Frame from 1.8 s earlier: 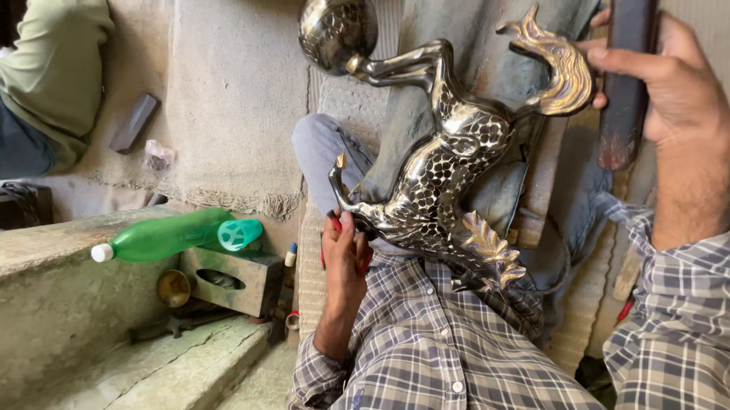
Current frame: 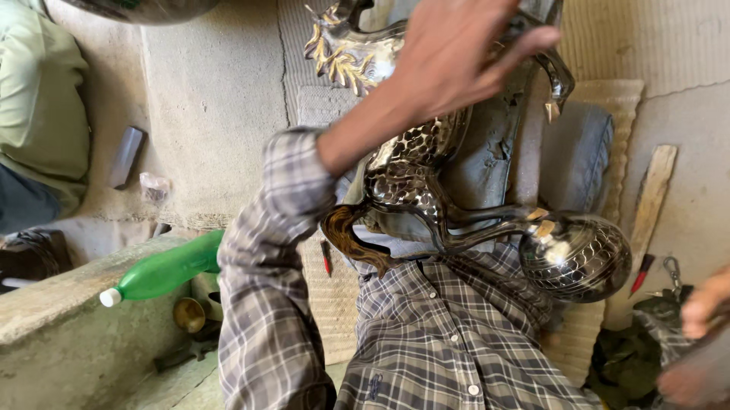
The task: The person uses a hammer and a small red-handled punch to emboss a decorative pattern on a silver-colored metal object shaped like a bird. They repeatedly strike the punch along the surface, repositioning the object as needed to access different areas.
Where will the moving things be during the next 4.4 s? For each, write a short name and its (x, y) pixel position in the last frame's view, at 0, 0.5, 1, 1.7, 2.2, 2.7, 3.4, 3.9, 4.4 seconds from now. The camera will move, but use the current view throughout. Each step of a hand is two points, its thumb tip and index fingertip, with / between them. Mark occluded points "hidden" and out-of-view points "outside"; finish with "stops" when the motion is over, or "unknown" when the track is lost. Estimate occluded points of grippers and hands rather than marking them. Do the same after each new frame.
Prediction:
metal horse statue on a ball: (424, 128) (429, 105) stops
dark wooden mallet bar: (701, 370) (690, 244) (691, 165) (534, 136) (543, 120) (532, 127) (545, 118) (537, 127) (687, 130)
red-handled punch: hidden (414, 123) (439, 145) (443, 157) (449, 152) (448, 155) (456, 151) (454, 151) (457, 144)
left hand: (532, 47)/outside (421, 142)/(421, 111) (443, 164)/(451, 126) (443, 169)/(452, 151) (442, 167)/(454, 144) (437, 163)/(447, 152) (441, 162)/(456, 145) (441, 161)/(457, 150) (447, 163)/(467, 125)
right hand: (699, 288)/(718, 241) (665, 204)/(675, 219) (613, 192)/(631, 201) (593, 179)/(608, 129) (587, 174)/(579, 121) (583, 167)/(563, 114) (588, 172)/(590, 81) (603, 161)/(575, 113) (619, 159)/(630, 143)

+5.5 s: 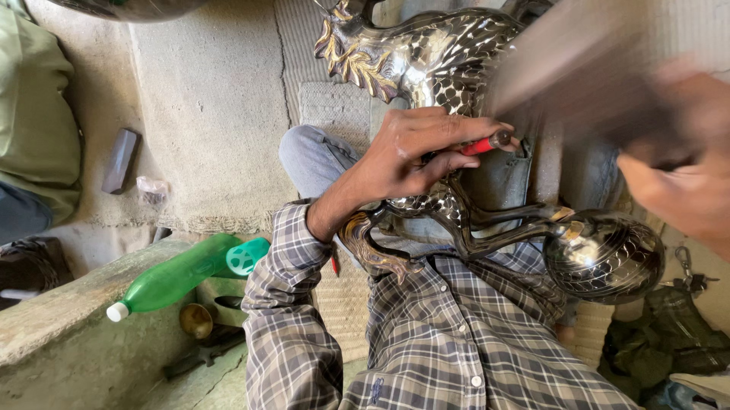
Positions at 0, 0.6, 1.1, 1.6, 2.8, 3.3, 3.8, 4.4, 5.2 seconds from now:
dark wooden mallet bar: (599, 91) (594, 98) (713, 152) (687, 184) (568, 117) (604, 84) (550, 111) (606, 93) (552, 131)
red-handled punch: (480, 145) (475, 149) (458, 117) (477, 125) (472, 135) (480, 130) (482, 135) (486, 138) (486, 143)
left hand: (462, 160)/(492, 146) (456, 163)/(477, 145) (464, 136)/(481, 92) (477, 145)/(490, 103) (472, 147)/(482, 114) (474, 145)/(486, 115) (476, 148)/(493, 120) (476, 152)/(495, 122) (478, 155)/(494, 134)
right hand: (630, 150)/(593, 96) (616, 159)/(608, 86) (636, 171)/(668, 145) (633, 193)/(645, 190) (648, 146)/(620, 98) (633, 154)/(626, 81) (638, 149)/(605, 95) (659, 150)/(597, 110) (658, 158)/(607, 113)

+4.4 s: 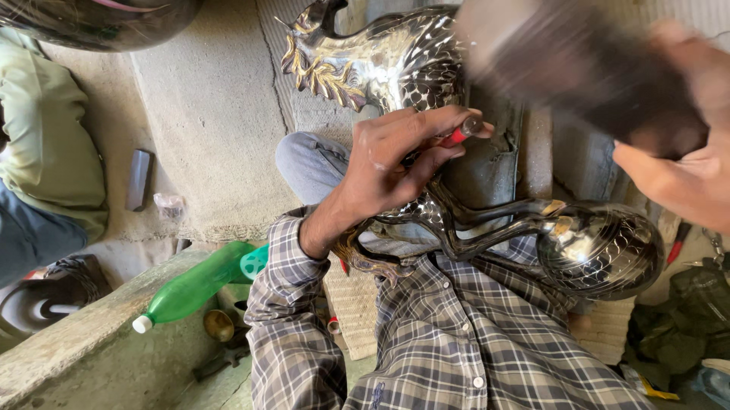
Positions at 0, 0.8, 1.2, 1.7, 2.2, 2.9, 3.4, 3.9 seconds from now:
dark wooden mallet bar: (587, 74) (535, 118) (547, 102) (542, 118) (569, 109) (690, 90) (711, 101) (541, 80)
red-handled punch: (456, 137) (457, 142) (457, 145) (457, 146) (457, 146) (461, 111) stops
left hand: (450, 151)/(461, 121) (452, 155)/(462, 134) (448, 155)/(462, 138) (447, 156)/(463, 130) (443, 156)/(458, 135) (459, 125)/(469, 82) (460, 124)/(472, 77) (454, 131)/(465, 90)
right hand: (652, 130)/(577, 93) (653, 138)/(589, 96) (643, 139)/(601, 96) (639, 147)/(610, 95) (657, 140)/(596, 97) (621, 143)/(668, 110) (634, 143)/(650, 143) (626, 115)/(619, 35)

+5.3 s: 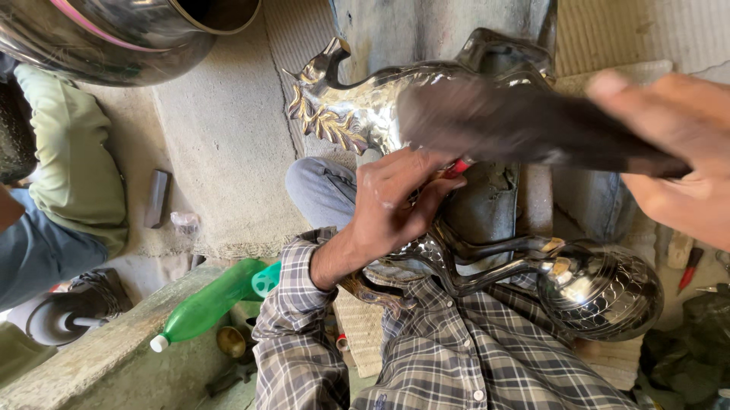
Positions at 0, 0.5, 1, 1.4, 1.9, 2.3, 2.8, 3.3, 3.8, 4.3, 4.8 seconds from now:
dark wooden mallet bar: (536, 125) (585, 83) (524, 140) (539, 109) (602, 85) (557, 112) (593, 95) (694, 83) (565, 88) (529, 128) (537, 106)
red-handled punch: (459, 167) (458, 165) (451, 177) (455, 168) (454, 171) (455, 173) (434, 144) (454, 152) (454, 151) (452, 163) (453, 153)
left hand: (450, 181)/(462, 150) (450, 179)/(461, 142) (451, 182)/(458, 160) (453, 181)/(460, 160) (451, 184)/(460, 158) (445, 189)/(453, 163) (443, 164)/(440, 116) (453, 170)/(464, 129) (449, 167)/(457, 126) (447, 174)/(460, 143) (441, 169)/(456, 135)
right hand: (633, 164)/(613, 99) (618, 161)/(591, 87) (617, 161)/(573, 103) (622, 156)/(607, 85) (620, 162)/(598, 92) (608, 177)/(569, 111) (604, 153)/(646, 83) (612, 158)/(627, 90) (628, 149)/(595, 92) (631, 140)/(580, 92) (619, 142)/(603, 77)

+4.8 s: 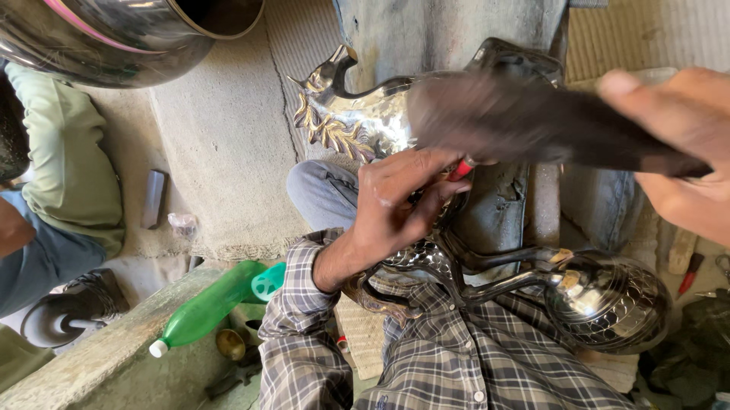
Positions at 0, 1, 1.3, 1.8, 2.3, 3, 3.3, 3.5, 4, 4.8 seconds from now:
metal horse statue on a ball: (401, 131) (401, 131) (401, 131) (401, 131) (401, 131) (401, 131) (401, 131) (401, 131) (428, 180) (411, 192)
dark wooden mallet bar: (547, 123) (527, 138) (542, 131) (568, 105) (717, 167) (656, 196) (658, 206) stops
red-handled punch: (462, 170) (458, 177) (460, 176) (452, 172) (387, 144) (294, 216) (309, 213) (311, 200) (308, 160) (322, 179)
left hand: (449, 184)/(467, 153) (452, 185)/(467, 160) (457, 187)/(468, 160) (454, 189)/(459, 167) (406, 156)/(384, 126) (315, 218)/(284, 199) (325, 216)/(298, 193) (317, 199)/(301, 172) (259, 113)/(299, 86) (251, 156)/(267, 37)
right hand: (627, 158)/(616, 96) (636, 150)/(585, 112) (627, 160)/(597, 107) (629, 161)/(600, 103) (644, 162)/(663, 160) (621, 206)/(701, 176) (699, 225)/outside (697, 301)/(711, 270) (632, 334)/(647, 282) (644, 346)/(719, 260)

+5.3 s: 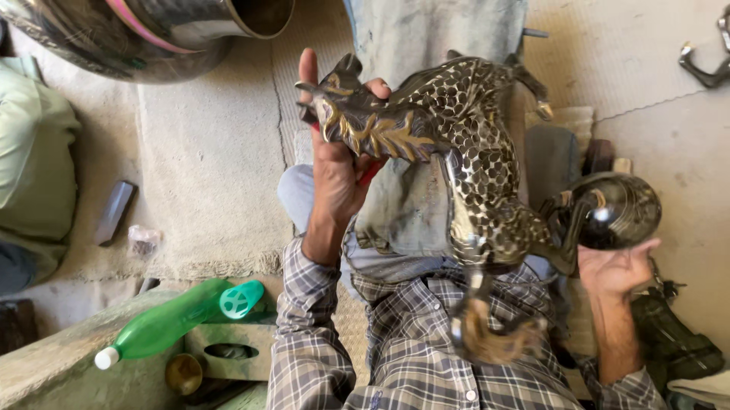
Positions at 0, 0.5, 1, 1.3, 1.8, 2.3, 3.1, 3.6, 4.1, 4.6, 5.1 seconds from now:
metal horse statue on a ball: (481, 159) (496, 209) (391, 224) (353, 253) (381, 224) (393, 229) (412, 207) stops
red-handled punch: (367, 173) (310, 262) (248, 357) hidden hidden hidden hidden hidden (338, 338) (276, 190) hidden
thin rope loop: (352, 219) (352, 219) (352, 219) (352, 219) (352, 219) (352, 219) (352, 219) (345, 265) (429, 299) (433, 169) (432, 106)
left hand: (345, 129)/(307, 62) (325, 261)/(216, 215) (176, 313)/(274, 260) (223, 343)/(186, 362) (340, 288)/(319, 264) (393, 261)/(381, 243) (371, 279)/(377, 258) (358, 301)/(368, 286) (364, 352)/(374, 344) (302, 165)/(302, 176) (386, 133)/(386, 137)
right hand: (664, 224)/(630, 182) (653, 164)/(594, 164) (541, 100)/(520, 156) (557, 96)/(511, 132) (473, 5)/(459, 15) (436, 238)/(413, 190) (457, 254)/(440, 244) (483, 295)/(471, 271) (505, 304)/(483, 285) (577, 162)/(578, 154) (492, 118)/(491, 93)

